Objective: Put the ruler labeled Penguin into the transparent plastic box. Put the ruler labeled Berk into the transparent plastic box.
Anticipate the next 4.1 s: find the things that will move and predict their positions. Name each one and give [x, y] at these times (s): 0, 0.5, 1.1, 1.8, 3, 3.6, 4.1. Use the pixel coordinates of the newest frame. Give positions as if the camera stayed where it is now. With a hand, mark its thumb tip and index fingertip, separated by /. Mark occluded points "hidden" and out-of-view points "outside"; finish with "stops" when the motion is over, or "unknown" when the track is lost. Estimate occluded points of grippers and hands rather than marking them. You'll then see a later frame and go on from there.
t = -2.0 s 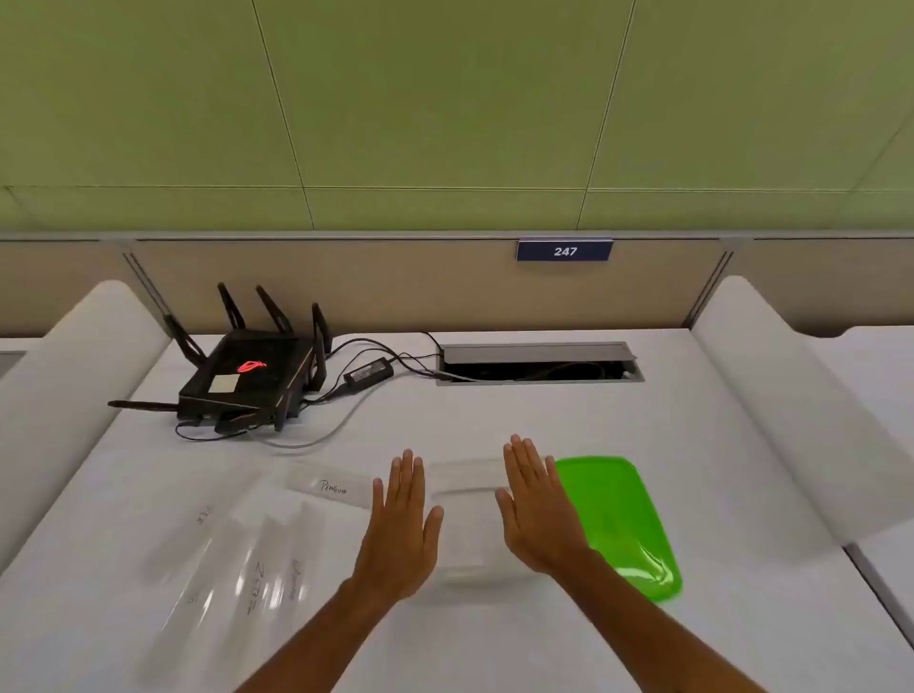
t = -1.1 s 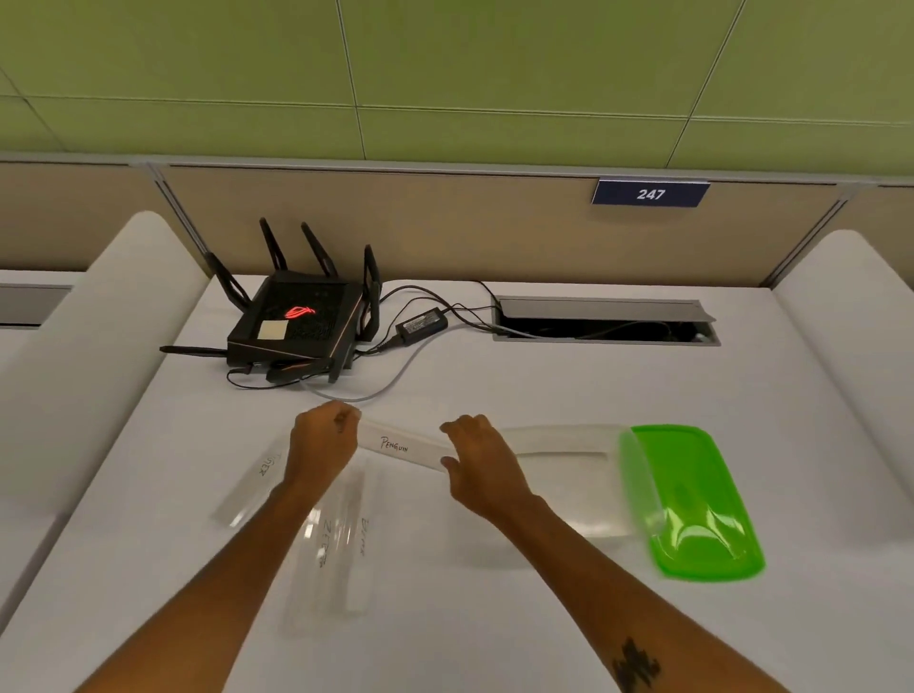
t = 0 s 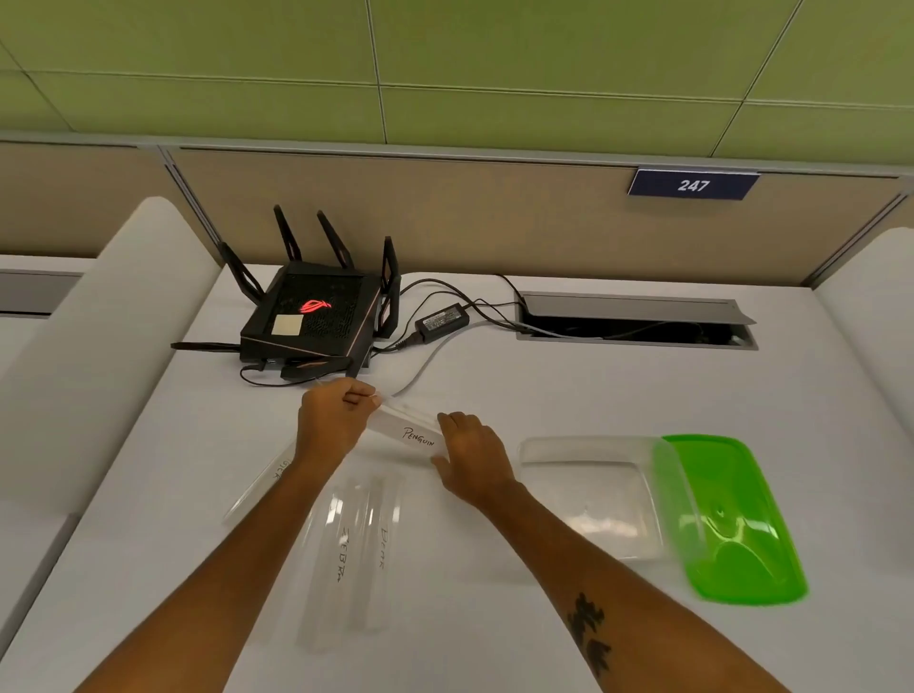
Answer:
clear ruler labeled Penguin: [407, 429] [483, 408] [597, 488] [592, 497] [618, 507] stops
clear ruler labeled Berk: [383, 550] [383, 550] [383, 550] [383, 550] [383, 550] [383, 550] [412, 497]
left hand: [376, 398]/[368, 392] [446, 377]/[441, 370] [554, 482]/[553, 460] [573, 505]/[546, 483] [484, 471]/[486, 457] [388, 525]/[372, 503] [404, 495]/[394, 485]
right hand: [435, 456]/[443, 425] [520, 441]/[523, 400] [637, 502]/[627, 469] [624, 497]/[604, 470] [543, 473]/[539, 455] [435, 558]/[432, 536] [418, 545]/[445, 493]

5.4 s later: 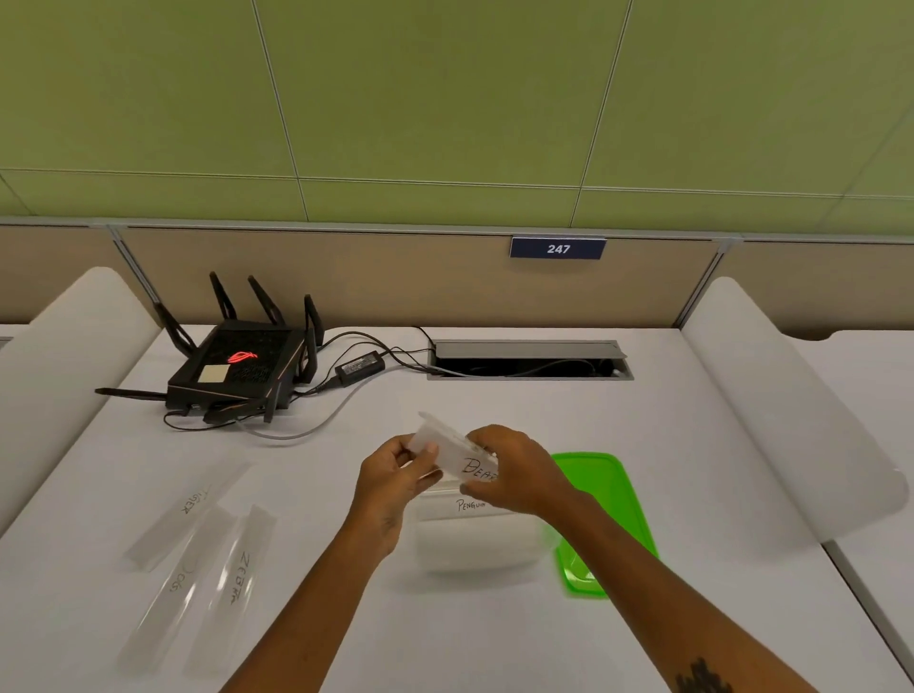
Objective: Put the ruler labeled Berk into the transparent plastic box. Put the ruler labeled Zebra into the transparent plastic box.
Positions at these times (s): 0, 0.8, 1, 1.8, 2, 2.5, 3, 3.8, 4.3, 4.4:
clear ruler labeled Berk: [457, 451] [471, 529] [472, 533] [479, 539] stops
clear ruler labeled Zebra: [234, 587] [234, 587] [234, 587] [234, 587] [234, 587] [234, 587] [234, 587] [285, 502] [360, 434] [378, 434]
left hand: [435, 447]/[432, 440] [447, 506]/[439, 494] [456, 511]/[444, 501] [481, 511]/[461, 523] [475, 509]/[455, 517] [304, 482]/[305, 483] [244, 548]/[235, 530] [273, 486]/[262, 469] [354, 446]/[327, 417] [376, 447]/[351, 417]
right hand: [461, 485]/[464, 441] [495, 537]/[488, 510] [490, 537]/[489, 516] [484, 538]/[488, 522] [478, 541]/[472, 509] [395, 475]/[397, 450] [320, 539]/[323, 506] [300, 533]/[323, 475] [360, 479]/[372, 420] [386, 479]/[393, 419]

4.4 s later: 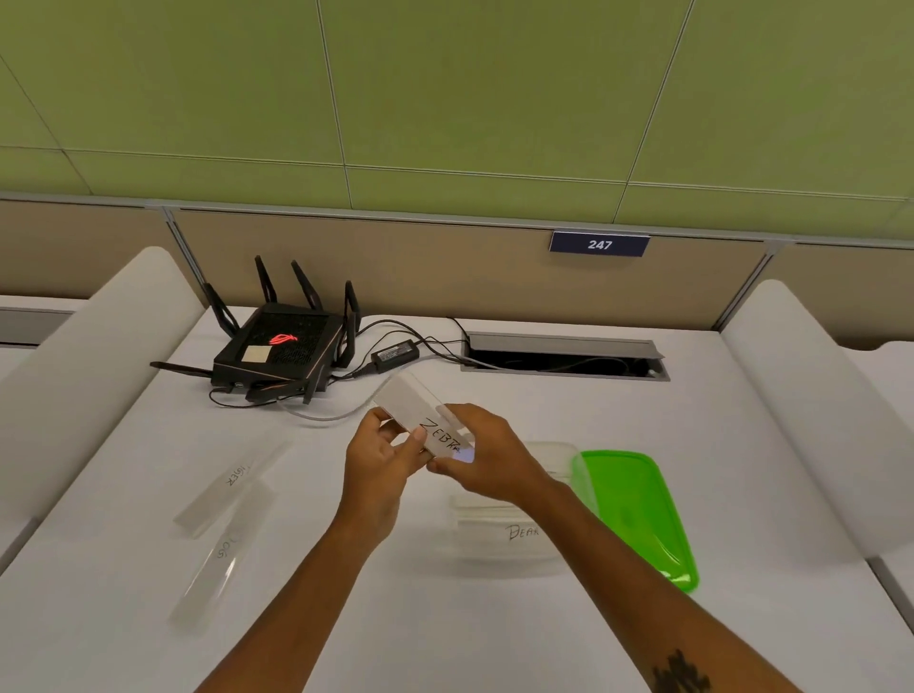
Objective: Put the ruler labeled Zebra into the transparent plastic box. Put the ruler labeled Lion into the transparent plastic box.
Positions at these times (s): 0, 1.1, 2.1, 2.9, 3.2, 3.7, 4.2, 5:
clear ruler labeled Zebra: [426, 419] [507, 514] [510, 530] stops
clear ruler labeled Lion: [223, 553] [223, 553] [223, 553] [223, 553] [223, 553] [223, 553] [293, 468] [441, 423]
left hand: [425, 431]/[402, 400] [466, 514]/[481, 503] [483, 519]/[479, 512] [349, 473]/[348, 470] [265, 514]/[257, 498] [232, 527]/[231, 519] [288, 458]/[281, 453] [436, 433]/[421, 415]
right hand: [431, 463]/[439, 405] [533, 533]/[518, 494] [525, 536]/[515, 503] [421, 476]/[422, 448] [367, 510]/[364, 478] [336, 534]/[337, 510] [314, 497]/[328, 449] [449, 458]/[455, 410]

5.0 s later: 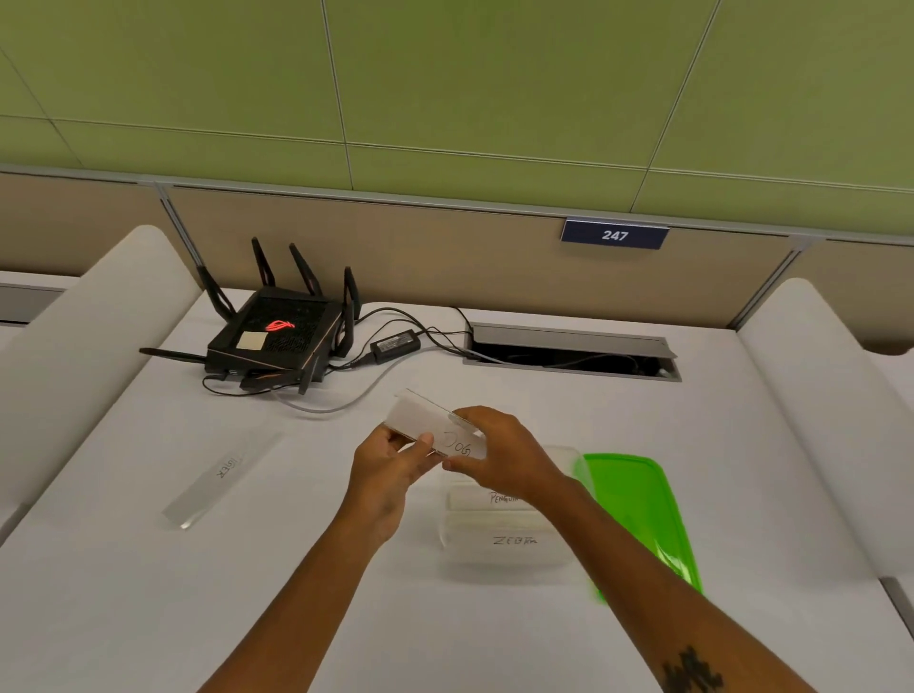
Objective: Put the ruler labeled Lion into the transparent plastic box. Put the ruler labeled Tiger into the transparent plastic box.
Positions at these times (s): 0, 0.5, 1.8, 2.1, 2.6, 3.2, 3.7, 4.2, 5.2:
clear ruler labeled Lion: [437, 427] [496, 471] [498, 496] stops
clear ruler labeled Tiger: [223, 473] [223, 473] [223, 473] [223, 473] [223, 473] [223, 473] [227, 460] [320, 429] [477, 430]
left hand: [432, 438]/[417, 417] [459, 476]/[455, 450] [483, 509]/[471, 483] [473, 499]/[468, 476] [362, 472]/[364, 454] [220, 477]/[213, 451] [213, 474]/[222, 459] [313, 436]/[307, 419] [475, 449]/[470, 438]
right hand: [445, 464]/[453, 412] [509, 494]/[508, 449] [514, 506]/[508, 470] [506, 495]/[505, 461] [433, 434]/[437, 425] [331, 506]/[331, 483] [320, 507]/[322, 483] [317, 452]/[352, 410] [476, 477]/[484, 428]

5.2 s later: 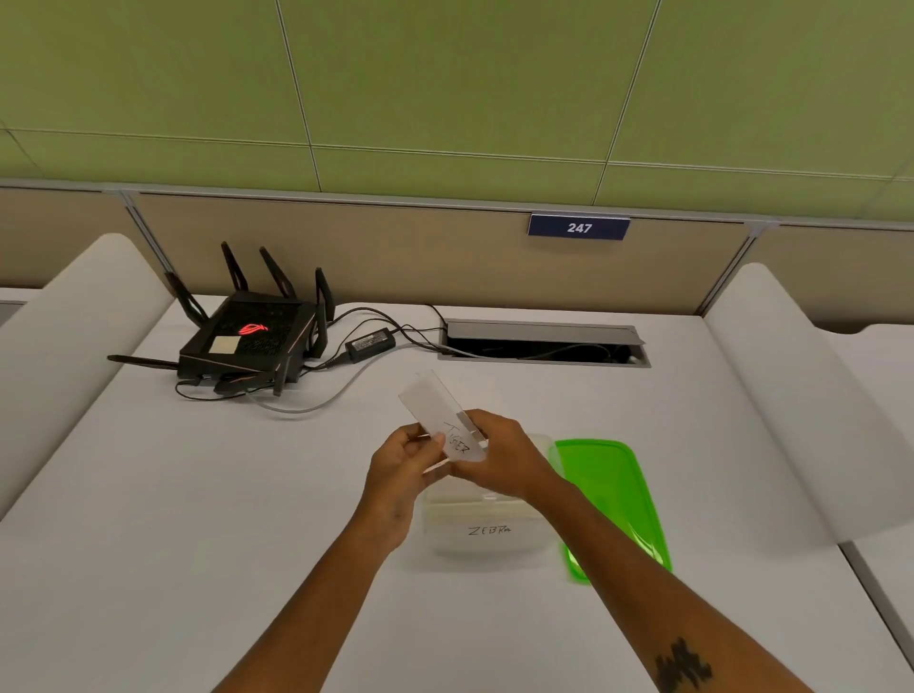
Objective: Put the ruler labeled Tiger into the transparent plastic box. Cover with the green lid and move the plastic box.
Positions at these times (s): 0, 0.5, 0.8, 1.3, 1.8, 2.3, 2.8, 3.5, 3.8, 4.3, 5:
clear ruler labeled Tiger: [444, 419] [461, 478] [469, 499] [480, 518] [482, 524] [495, 527] [495, 527] [495, 527] [495, 527] [495, 527] hidden
green plastic lid: [611, 506] [611, 506] [611, 506] [611, 506] [611, 506] [611, 506] [611, 506] [625, 485] [650, 444] [542, 407] [492, 484]
left hand: [441, 436]/[437, 427] [420, 465]/[417, 451] [437, 484]/[431, 468] [464, 500]/[442, 500] [463, 506]/[442, 515] [479, 502]/[467, 479] [512, 573]/[502, 521] [513, 571]/[502, 516] [503, 519]/[502, 472] [461, 419]/[449, 378] [429, 485]/[417, 465]
right hand: [445, 464]/[452, 417] [490, 509]/[476, 465] [500, 520]/[486, 478] [489, 523]/[489, 492] [494, 530]/[487, 493] [542, 467]/[542, 451] [594, 580]/[595, 555] [637, 550]/[631, 546] [716, 468]/[709, 453] [653, 384]/[646, 373] [549, 457]/[552, 453]

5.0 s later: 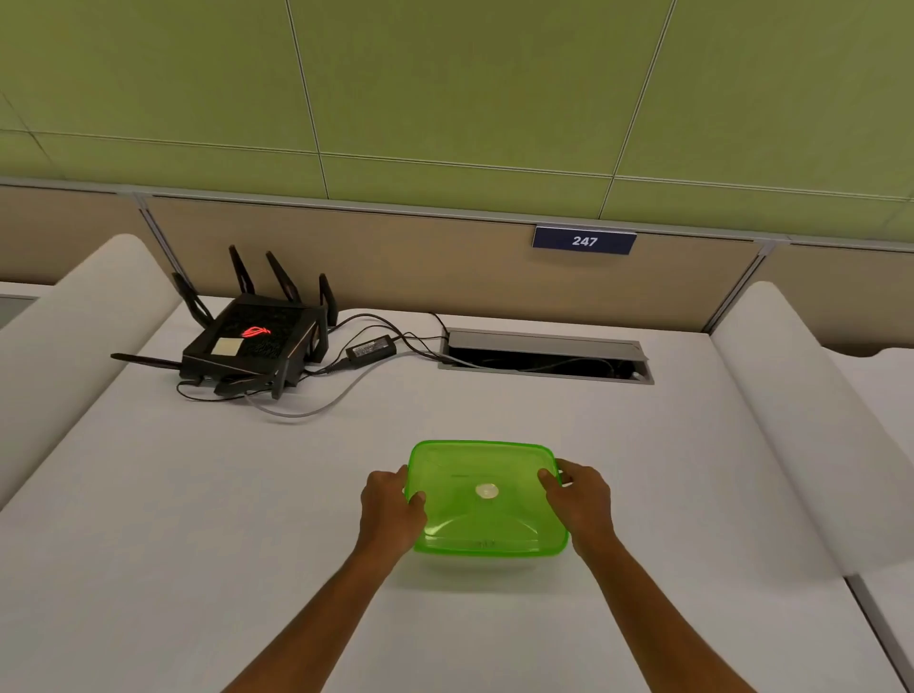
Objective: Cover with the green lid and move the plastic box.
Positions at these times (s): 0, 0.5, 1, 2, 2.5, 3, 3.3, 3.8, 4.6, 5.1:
left hand: [419, 496]/[409, 476] [418, 499]/[412, 481] [413, 472]/[422, 463] [414, 452]/[424, 451] [413, 453]/[422, 453] [410, 447]/[425, 467] [412, 446]/[425, 466] [414, 444]/[426, 467] [402, 475]/[406, 488] [406, 483]/[422, 504]
right hand: [543, 472]/[547, 469] [542, 478]/[549, 472] [553, 469]/[551, 463] [554, 454]/[548, 459] [554, 452]/[550, 455] [545, 442]/[541, 451] [545, 440]/[542, 449] [544, 445]/[541, 451] [556, 485]/[562, 520] [548, 492]/[562, 545]

